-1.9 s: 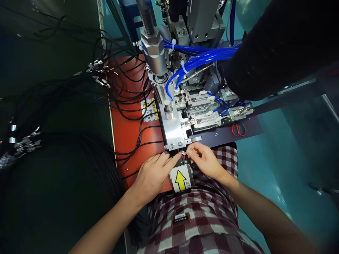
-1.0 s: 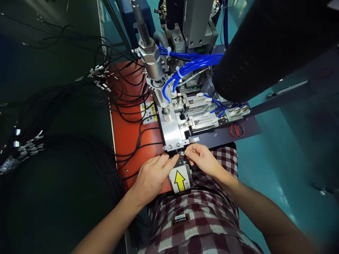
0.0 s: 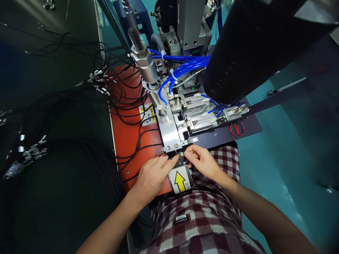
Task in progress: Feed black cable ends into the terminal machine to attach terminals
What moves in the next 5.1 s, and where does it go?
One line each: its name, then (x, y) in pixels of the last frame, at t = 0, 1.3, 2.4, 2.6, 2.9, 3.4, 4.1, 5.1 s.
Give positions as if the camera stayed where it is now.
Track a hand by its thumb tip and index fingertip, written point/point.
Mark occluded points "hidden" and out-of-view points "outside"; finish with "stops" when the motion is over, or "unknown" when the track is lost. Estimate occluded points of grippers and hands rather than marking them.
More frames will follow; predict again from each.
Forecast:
black cable: (131, 178) (132, 180) (132, 181) (132, 181) (133, 180) (133, 181) (133, 181) (128, 184)
left hand: (168, 164)/(177, 156) (169, 165)/(177, 156) (170, 166)/(180, 155) (170, 166)/(180, 156) (169, 166)/(179, 156) (169, 165)/(179, 155) (169, 167)/(179, 155) (161, 165)/(170, 160)

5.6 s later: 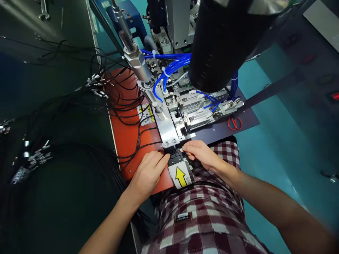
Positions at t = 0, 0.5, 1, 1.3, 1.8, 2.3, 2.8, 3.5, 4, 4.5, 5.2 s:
black cable: (129, 181) (134, 179) (135, 177) (136, 177) (134, 181) (139, 158) stops
black cable: hidden hidden hidden hidden hidden hidden (134, 160) (147, 174) (168, 185) (168, 168) (167, 171)
left hand: (163, 163)/(170, 156) (162, 168)/(169, 155) (168, 173)/(168, 155) (168, 173)/(168, 156) (166, 173)/(165, 157) (163, 167)/(162, 151) (138, 171)/(145, 167) (121, 182)/(127, 177) (166, 191)/(167, 178) (181, 165)/(182, 165) (181, 165)/(182, 168)
right hand: (183, 147)/(186, 152) (183, 146)/(185, 151) (184, 145)/(187, 152) (183, 146)/(186, 151) (198, 147)/(199, 153) (203, 155)/(205, 160) (212, 158)/(212, 163) (193, 177)/(179, 172) (188, 173)/(186, 172) (191, 159)/(189, 159) (186, 162)/(184, 160)

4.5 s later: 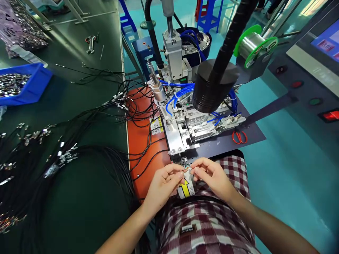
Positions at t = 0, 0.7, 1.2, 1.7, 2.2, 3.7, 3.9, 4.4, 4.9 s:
black cable: (172, 174) (171, 177) (171, 178) (171, 177) (173, 182) (174, 188) (174, 184) (172, 180) (171, 178)
left hand: (184, 172)/(185, 173) (184, 172)/(185, 176) (182, 173)/(184, 167) (183, 172)/(184, 173) (185, 179)/(185, 181) (186, 188)/(186, 190) (188, 183)/(187, 185) (186, 176)/(185, 179) (184, 171)/(183, 175)
right hand: (194, 168)/(192, 168) (189, 170)/(187, 168) (184, 173)/(186, 178) (186, 175)/(187, 179) (188, 175)/(189, 177) (189, 183)/(190, 187) (189, 178)/(191, 183) (188, 175)/(190, 180) (186, 171)/(186, 173)

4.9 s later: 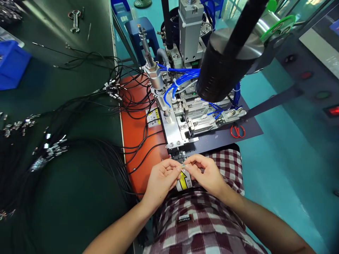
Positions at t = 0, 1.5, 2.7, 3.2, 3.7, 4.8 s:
black cable: (169, 171) (141, 179) (140, 179) (140, 180) stops
left hand: (183, 165)/(182, 169) (172, 162)/(180, 154) stops
right hand: (185, 165)/(185, 167) (187, 150)/(188, 155) (187, 151)/(188, 155) (186, 151)/(188, 154) (186, 151)/(185, 151) (187, 151)/(188, 156)

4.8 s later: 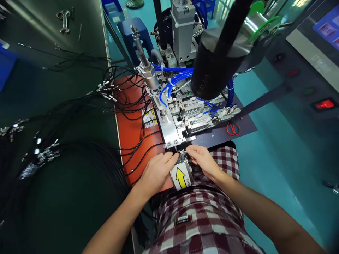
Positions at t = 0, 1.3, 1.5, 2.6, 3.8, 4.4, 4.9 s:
black cable: (136, 182) (140, 179) (140, 178) (142, 178) (142, 148) stops
black cable: hidden hidden hidden hidden (142, 139) (158, 179) (175, 176)
left hand: (171, 161)/(178, 155) (173, 164)/(179, 154) (174, 164)/(180, 154) (174, 162)/(180, 153) (148, 151)/(156, 144) (140, 188)/(148, 181) (181, 178)/(186, 165)
right hand: (185, 149)/(186, 154) (186, 150)/(188, 155) (185, 149)/(184, 150) (183, 147)/(186, 155) (206, 148)/(204, 149) (193, 178)/(184, 172) (189, 172)/(187, 167)

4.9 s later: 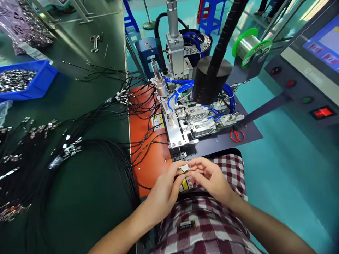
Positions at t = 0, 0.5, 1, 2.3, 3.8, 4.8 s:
black cable: (177, 174) (176, 173) (175, 170) (172, 169) (172, 169) (173, 173)
left hand: (183, 176)/(187, 165) (189, 175)/(185, 175) (188, 168)/(183, 170) (182, 163)/(183, 168) (182, 164)/(182, 170) (186, 172)/(185, 176)
right hand: (191, 171)/(188, 167) (197, 162)/(193, 164) (190, 168)/(190, 167) (186, 165)/(188, 168) stops

